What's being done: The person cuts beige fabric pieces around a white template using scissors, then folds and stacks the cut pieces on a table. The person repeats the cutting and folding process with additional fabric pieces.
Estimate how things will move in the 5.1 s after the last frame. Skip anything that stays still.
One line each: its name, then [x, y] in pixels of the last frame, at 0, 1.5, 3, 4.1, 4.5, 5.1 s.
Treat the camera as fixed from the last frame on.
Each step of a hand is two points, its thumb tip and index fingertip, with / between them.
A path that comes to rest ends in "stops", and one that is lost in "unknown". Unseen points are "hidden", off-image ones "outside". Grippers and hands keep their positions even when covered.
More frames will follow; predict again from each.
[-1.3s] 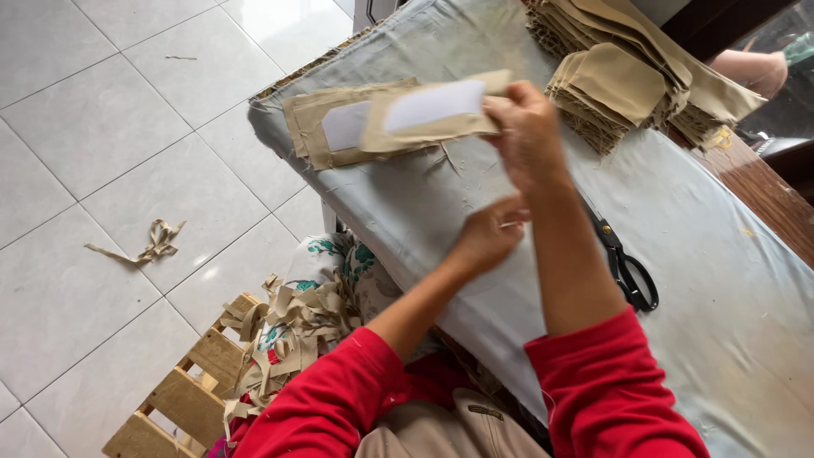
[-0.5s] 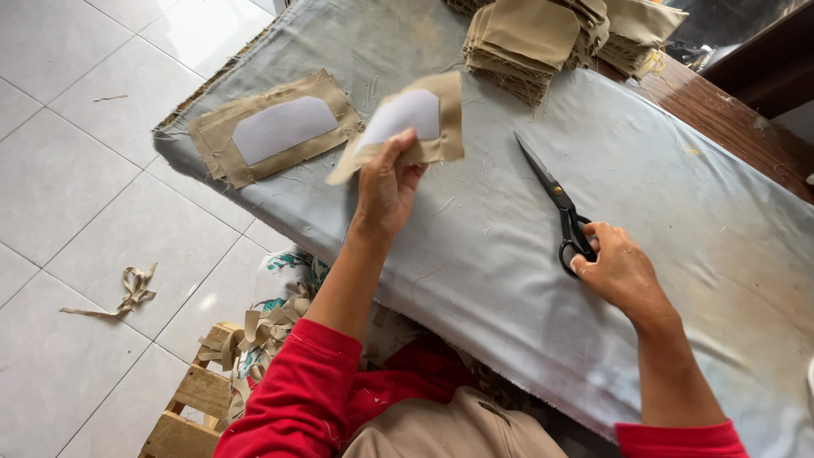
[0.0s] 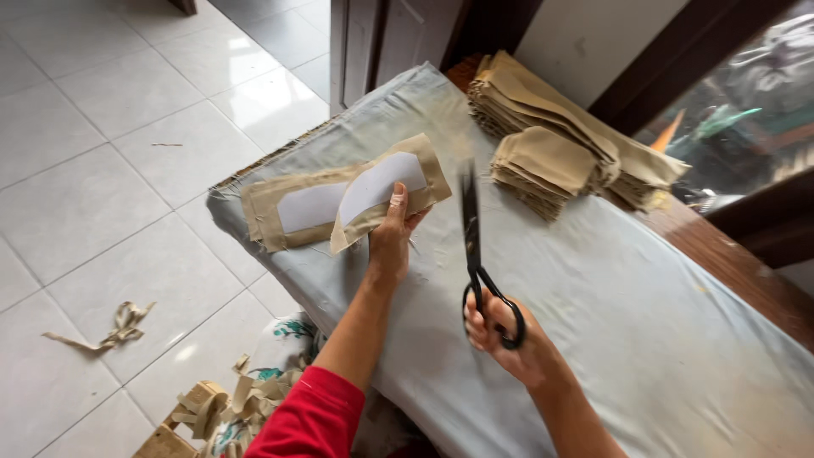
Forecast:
beige fabric piece with white template: [385, 188] [386, 200] [397, 194] [407, 197] [398, 190] [411, 190]
black tailor's scissors: [474, 261] [464, 276] [474, 271] stops
left hand: [401, 187]/[402, 174] [409, 199]/[394, 186] [422, 207]/[418, 191] [432, 217]/[422, 197] [413, 202]/[404, 189] [431, 206]/[423, 195]
right hand: [494, 302]/[469, 312] [457, 312]/[462, 327] [469, 304]/[464, 319] [473, 302]/[472, 321] [471, 310]/[475, 327] [477, 306]/[478, 325]

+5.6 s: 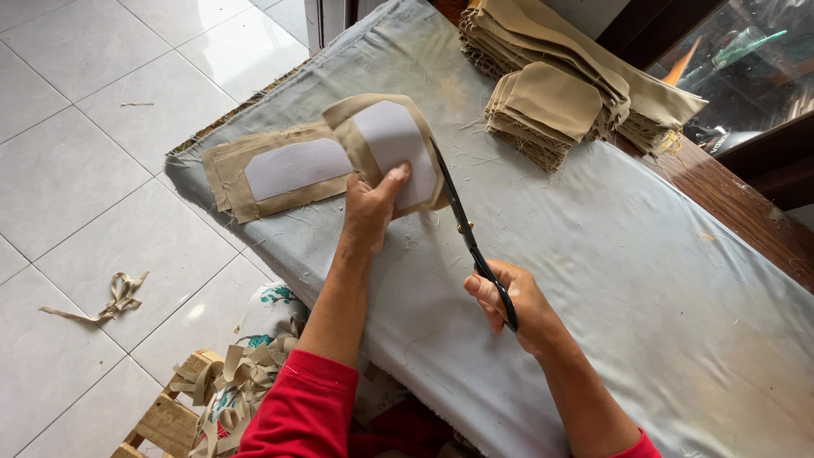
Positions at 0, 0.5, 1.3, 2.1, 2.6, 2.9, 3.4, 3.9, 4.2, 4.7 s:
beige fabric piece with white template: [390, 151] [406, 158] [423, 169] [425, 179] [427, 129] [426, 139] [418, 142] [400, 150] [400, 152] [410, 161]
black tailor's scissors: [469, 238] [473, 235] [478, 230] [483, 227] [485, 188] [484, 187] [479, 192] [494, 198] [498, 201] [494, 195]
thin beige fabric offcut strip: hidden hidden hidden [455, 223] [448, 189] [456, 180] [453, 177] [440, 177] [434, 179] [434, 184]
left hand: [410, 164]/[405, 154] [429, 176]/[419, 159] [438, 181]/[419, 159] [431, 171]/[420, 155] [441, 126]/[434, 106] [427, 127]/[432, 115] [420, 131]/[426, 118] [403, 137]/[414, 131] [405, 140]/[418, 133] [414, 149]/[429, 141]
right hand: [464, 278]/[473, 295] [470, 269]/[472, 290] [470, 264]/[472, 287] [486, 261]/[479, 280] [488, 221]/[475, 235] [488, 225]/[473, 243] [475, 229]/[475, 250] [499, 245]/[495, 248] [504, 249]/[502, 247] [503, 236]/[496, 243]

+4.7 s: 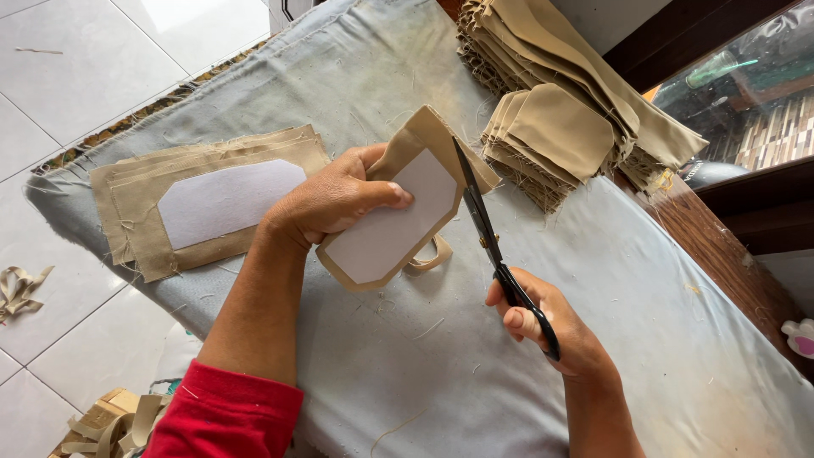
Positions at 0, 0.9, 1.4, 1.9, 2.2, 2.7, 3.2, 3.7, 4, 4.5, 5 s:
beige fabric piece with white template: [398, 207] [414, 207] [393, 224] [386, 233] [388, 245] [384, 246] [381, 254] [402, 162] [376, 113] [355, 93] [362, 100]
black tailor's scissors: [496, 254] [504, 250] [503, 264] [505, 268] [495, 269] [498, 266] [493, 266] [496, 247] [496, 257] [481, 267] [483, 269]
thin beige fabric offcut strip: [432, 258] [456, 261] [440, 268] [438, 270] [447, 270] [436, 263] [425, 256] [413, 248] stops
left hand: [406, 197]/[423, 180] [426, 200]/[441, 187] [412, 228]/[420, 212] [404, 232]/[416, 214] [407, 245]/[421, 232] [415, 221]/[424, 217] [416, 232]/[422, 231] [407, 149]/[397, 134] [352, 91]/[363, 100] [374, 115]/[390, 112] [382, 120]/[397, 127]
right hand: [507, 316]/[492, 308] [506, 309]/[498, 309] [512, 330]/[507, 319] [514, 325]/[523, 333] [503, 337]/[507, 325] [503, 322]/[516, 330] [501, 321]/[515, 331] [493, 300]/[498, 303] [512, 323]/[491, 316] [496, 327]/[491, 328] [495, 327]/[498, 334]

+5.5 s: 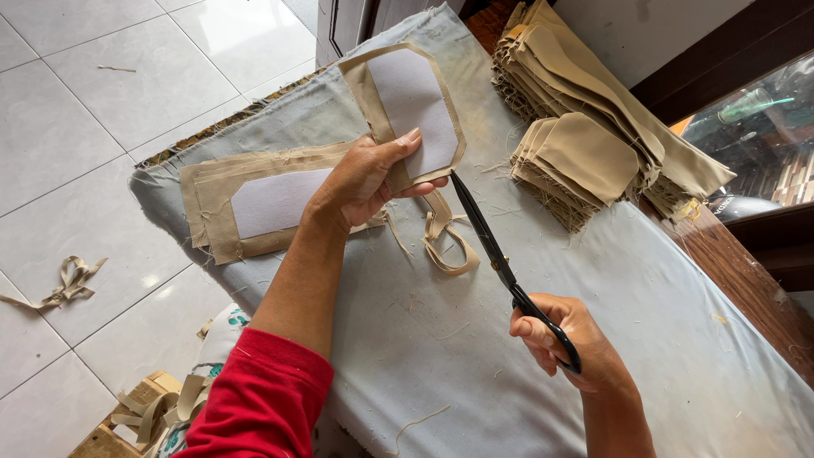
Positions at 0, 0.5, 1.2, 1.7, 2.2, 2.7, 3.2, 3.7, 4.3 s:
beige fabric piece with white template: [404, 117] [402, 111] [445, 134] [424, 112] [429, 120] [426, 122] [450, 159] [431, 133] [403, 107]
black tailor's scissors: [506, 274] [502, 276] [505, 264] [497, 271] [499, 271] [499, 274] [531, 251] [492, 259] [486, 260]
left hand: [420, 135]/[435, 144] [428, 155]/[433, 135] [446, 188]/[456, 171] [414, 130]/[426, 119] [422, 136]/[432, 126] [418, 134]/[430, 136] [429, 147]/[431, 135] [431, 154]/[444, 147] [412, 116]/[429, 123]
right hand: [511, 327]/[521, 340] [511, 336]/[515, 340] [514, 312]/[509, 328] [503, 326]/[500, 330] [498, 320]/[513, 336] [497, 322]/[515, 341] [526, 290]/[514, 294] [487, 309]/[487, 313] [482, 313]/[490, 329]

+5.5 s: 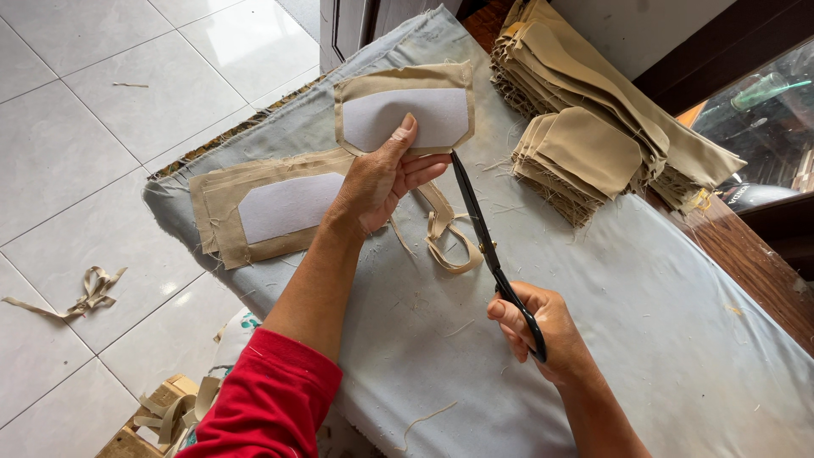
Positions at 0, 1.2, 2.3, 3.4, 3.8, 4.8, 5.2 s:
beige fabric piece with white template: [404, 112] [400, 122] [405, 128] [449, 184] [455, 175] [460, 185] [439, 183]
black tailor's scissors: [491, 258] [491, 258] [514, 263] [579, 310] stops
left hand: [414, 121]/[432, 130] [423, 140]/[440, 139] [421, 153]/[390, 158] [436, 157]/[450, 128] [439, 155]/[449, 142] [461, 161]/[469, 158] [450, 156]/[446, 155]
right hand: [488, 306]/[507, 323] [489, 308]/[506, 325] [528, 326]/[537, 305] [468, 193]/[468, 184] [470, 178]/[467, 186] [489, 161]/[495, 144] [471, 176]/[460, 153]

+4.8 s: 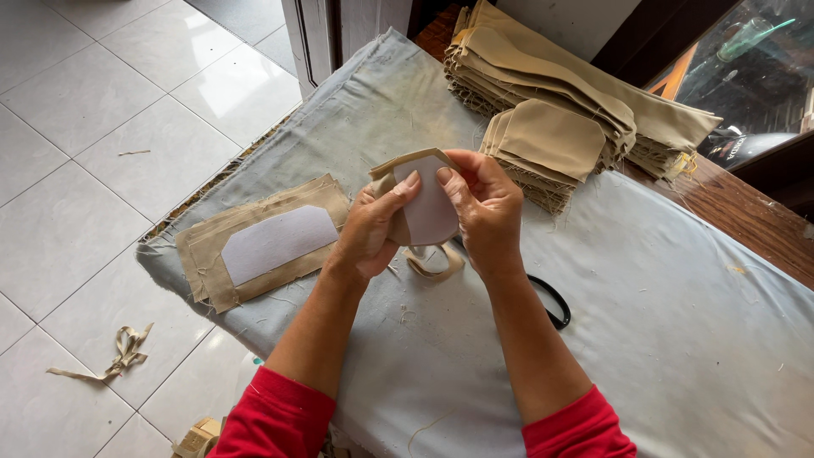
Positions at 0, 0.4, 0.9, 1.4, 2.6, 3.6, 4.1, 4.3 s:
beige fabric piece with white template: [420, 197] [398, 200] [407, 216] [403, 208] [440, 226] [409, 180] [401, 172] [375, 177]
left hand: [416, 175]/[425, 170] [407, 172]/[405, 171] [410, 193]/[404, 195] [386, 181]/[377, 178] [432, 189]/[436, 184] [406, 184]/[393, 170] [422, 192]/[409, 177] [394, 192]/[393, 186]
right hand: [440, 171]/[444, 154] [424, 188]/[407, 170] [422, 193]/[416, 197] [413, 197]/[416, 196] [434, 204]/[437, 197] [433, 181]/[437, 202] [433, 185]/[447, 196] [393, 204]/[408, 216]

